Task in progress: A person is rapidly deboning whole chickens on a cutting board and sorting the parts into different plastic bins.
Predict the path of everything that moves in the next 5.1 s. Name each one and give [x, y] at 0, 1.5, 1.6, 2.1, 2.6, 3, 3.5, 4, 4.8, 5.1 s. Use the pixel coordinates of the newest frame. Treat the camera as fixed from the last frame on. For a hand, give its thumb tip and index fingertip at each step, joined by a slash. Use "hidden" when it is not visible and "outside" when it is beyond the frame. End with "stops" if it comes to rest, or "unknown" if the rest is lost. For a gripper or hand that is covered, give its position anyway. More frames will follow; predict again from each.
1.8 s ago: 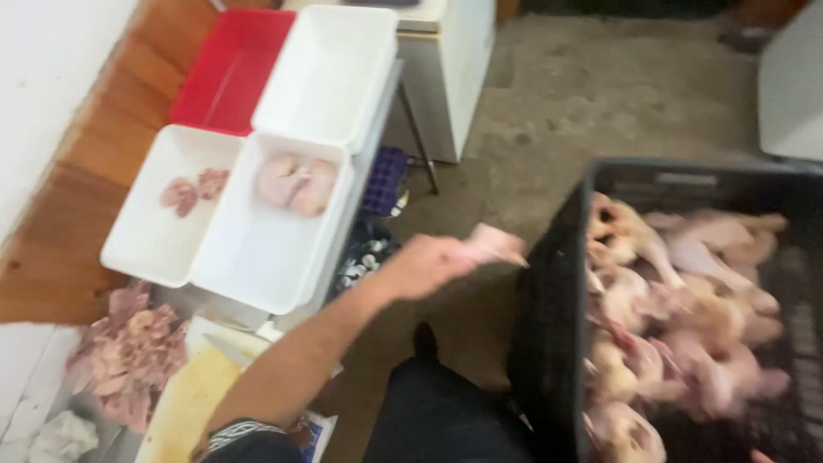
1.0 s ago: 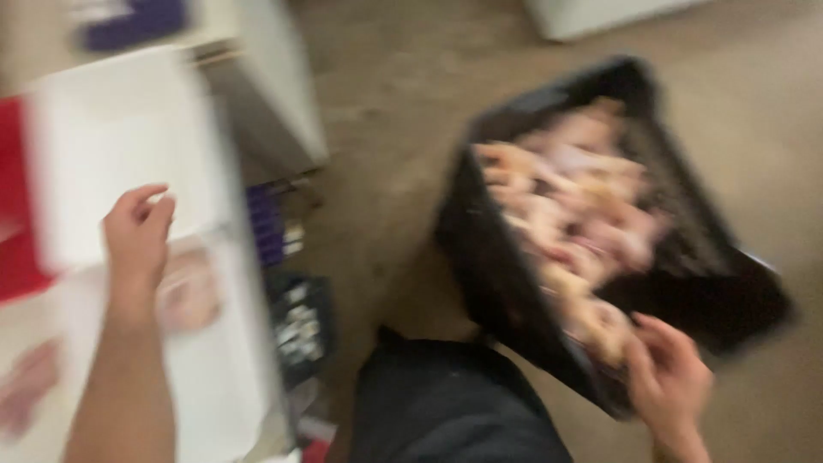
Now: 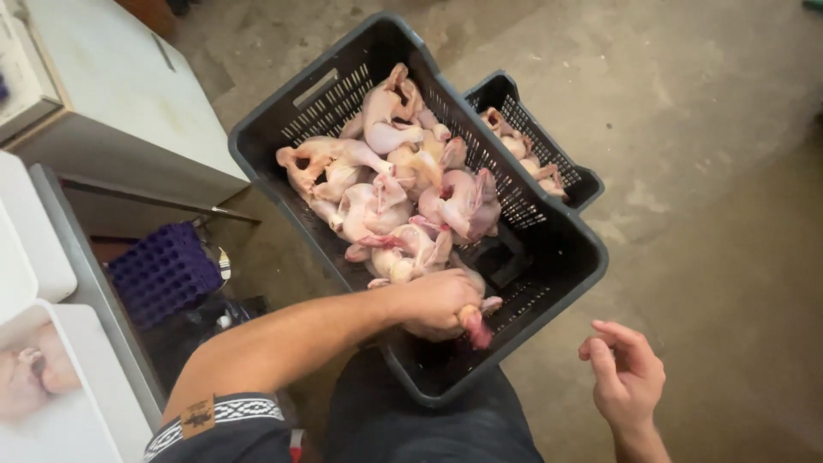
whole raw chicken carcass: [453, 306] outside outside outside outside outside outside stops
left hand: [489, 319]/[469, 323] outside outside outside outside outside outside outside outside outside
right hand: [597, 339]/[596, 326] outside outside outside outside outside outside outside outside outside

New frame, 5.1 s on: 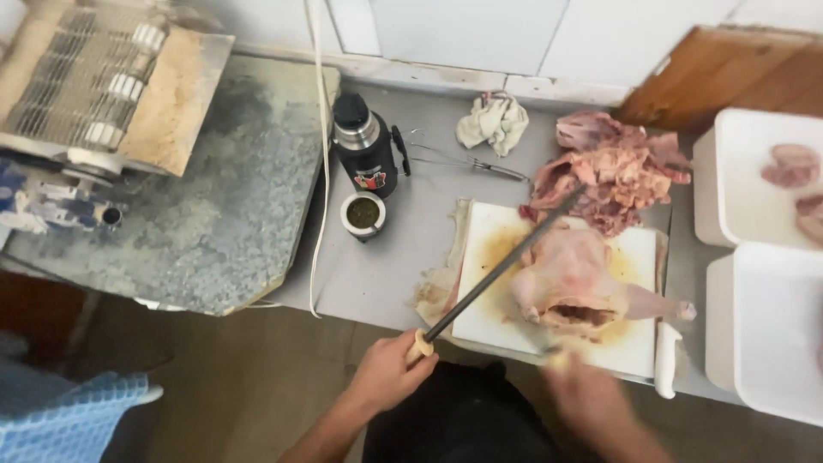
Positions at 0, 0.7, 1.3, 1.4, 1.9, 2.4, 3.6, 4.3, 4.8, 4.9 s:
cream-handled knife: [556, 354] [543, 389] [673, 265] [595, 342] [589, 373] [629, 344] [633, 371] [669, 372] [774, 391] [806, 358]
honing steel with cream handle: [486, 283] [555, 235] [595, 287] [588, 264] [464, 230] [465, 244] stops
left hand: [435, 355]/[420, 354] [469, 299]/[457, 299] [479, 334]/[468, 325] [476, 330]/[461, 324] [423, 294]/[407, 290] [491, 308]/[492, 277] [516, 323]/[546, 311] [578, 278]/[589, 239] [566, 260]/[596, 238] [562, 256]/[593, 243]
right hand: [550, 366]/[559, 351] [561, 396]/[563, 413] [619, 318]/[641, 314] [584, 354]/[597, 349] [578, 398]/[571, 406] [609, 382]/[612, 381] [653, 449]/[639, 389] [629, 412]/[628, 372] [725, 433]/[729, 378] [768, 418]/[774, 373]

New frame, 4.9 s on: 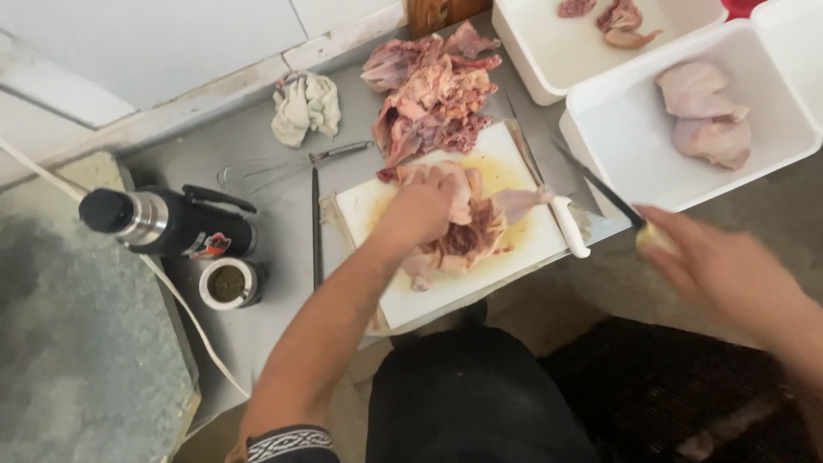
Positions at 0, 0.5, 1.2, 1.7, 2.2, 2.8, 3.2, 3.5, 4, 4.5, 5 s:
whole raw chicken carcass: [455, 216] [439, 221] [446, 225] [442, 240] [473, 226] [464, 226] [459, 225] [457, 229] [454, 221] [449, 227] [453, 221]
cream-handled knife: [628, 212] [489, 235] [510, 243] [622, 265] [524, 318] [501, 280] [511, 311] [584, 238] [530, 194] stops
left hand: [429, 209]/[450, 178] [430, 215]/[458, 187] [442, 221]/[452, 175] [470, 275]/[474, 273] [484, 234]/[479, 228] [477, 239]/[468, 243] [479, 248]/[465, 208] [445, 278]/[450, 211] [462, 234]/[415, 197] [397, 226]/[393, 220] [413, 280]/[405, 266]
right hand: [648, 254]/[636, 209] [530, 252]/[507, 236] [537, 255]/[526, 249] [617, 293]/[629, 282] [533, 345]/[544, 335] [502, 304]/[514, 296] [519, 337]/[530, 332] [581, 272]/[596, 256] [489, 210]/[494, 206] [479, 223]/[472, 225] [477, 247]/[475, 246]

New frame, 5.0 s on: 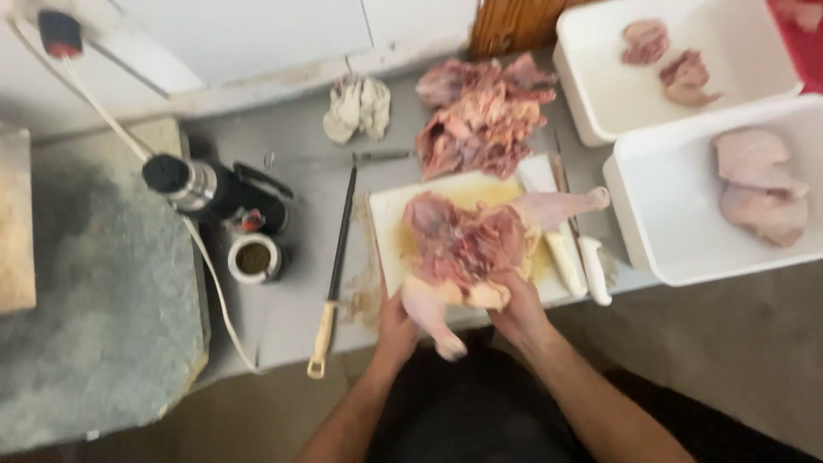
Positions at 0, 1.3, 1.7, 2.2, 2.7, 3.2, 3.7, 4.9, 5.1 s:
whole raw chicken carcass: [473, 244] [502, 234] [497, 230] [491, 220] [528, 229] stops
cream-handled knife: [556, 242] [582, 252] [557, 258] [512, 271] [517, 350] [445, 261] [432, 255] [455, 276] [445, 267]
left hand: [421, 292]/[417, 276] [524, 202]/[537, 187] [524, 200]/[539, 184] [468, 178]/[462, 176] [391, 239]/[383, 232] [419, 279]/[385, 255] [401, 274]/[387, 259] [382, 269]/[383, 261] [387, 270]/[384, 262]
right hand: [490, 275]/[488, 274] [616, 274]/[594, 250] [596, 265]/[573, 249] [543, 276]/[520, 261] [536, 373]/[529, 361] [456, 288]/[467, 277] [437, 275]/[460, 272] [462, 301]/[478, 286] [456, 298]/[473, 285]

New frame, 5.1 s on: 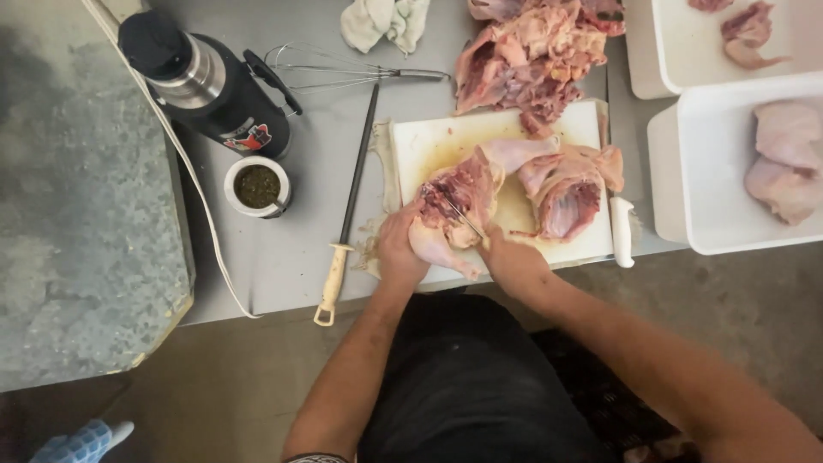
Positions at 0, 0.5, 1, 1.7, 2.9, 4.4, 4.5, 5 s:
cream-handled knife: [468, 221] [542, 290] [491, 244] [518, 187] [532, 280] [736, 325] [767, 334] [740, 353]
chicken leg quarter: hidden [438, 245] [437, 249] [471, 199] [455, 203] [802, 154] [811, 154] [739, 154]
left hand: [426, 224]/[425, 214] [436, 244]/[421, 217] [430, 261]/[408, 229] [449, 212]/[452, 179] [445, 254]/[449, 248] [780, 198]/[745, 206] [795, 184]/[755, 177] [781, 193]/[763, 179]
right hand: [485, 256]/[501, 243] [555, 317]/[572, 309] [509, 269]/[520, 261] [523, 220]/[540, 208] [542, 295]/[548, 283] [724, 356]/[717, 352] [748, 365]/[739, 361] [724, 381]/[715, 372]

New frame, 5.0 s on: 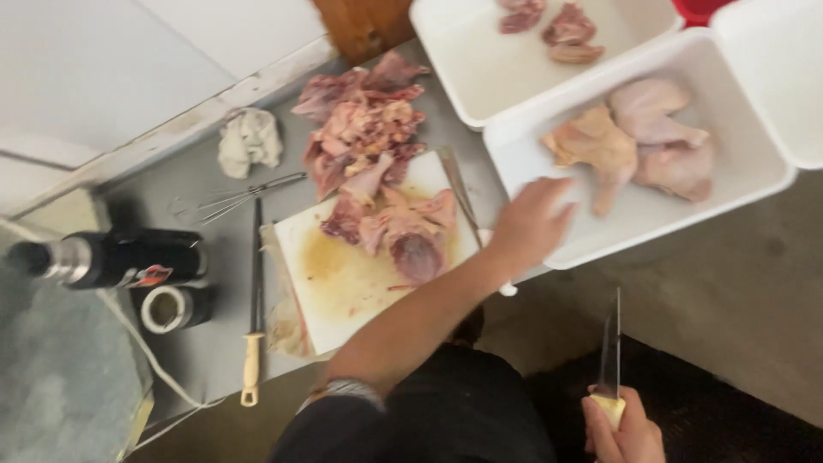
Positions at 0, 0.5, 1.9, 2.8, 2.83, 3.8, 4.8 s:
cream-handled knife: [611, 367] [531, 328] [319, 296] [334, 324] [337, 327] [456, 337] [633, 312]
chicken leg quarter: [354, 206] [356, 183] [326, 264] [246, 284] [246, 284] [316, 233] [645, 169]
small scrap of chicken fat: hidden hidden [301, 273] [205, 228] [198, 210] hidden hidden
left hand: [569, 196]/[570, 181] [364, 195]/[356, 171] [307, 289]/[312, 285] [201, 240]/[203, 237] [194, 224]/[197, 218] [316, 228]/[323, 230] [404, 179]/[408, 186]
right hand: [590, 402]/[592, 392] [521, 366]/[532, 357] [343, 327]/[323, 300] [340, 373]/[342, 319] [344, 379]/[346, 323] [457, 397]/[471, 341] [631, 375]/[647, 307]

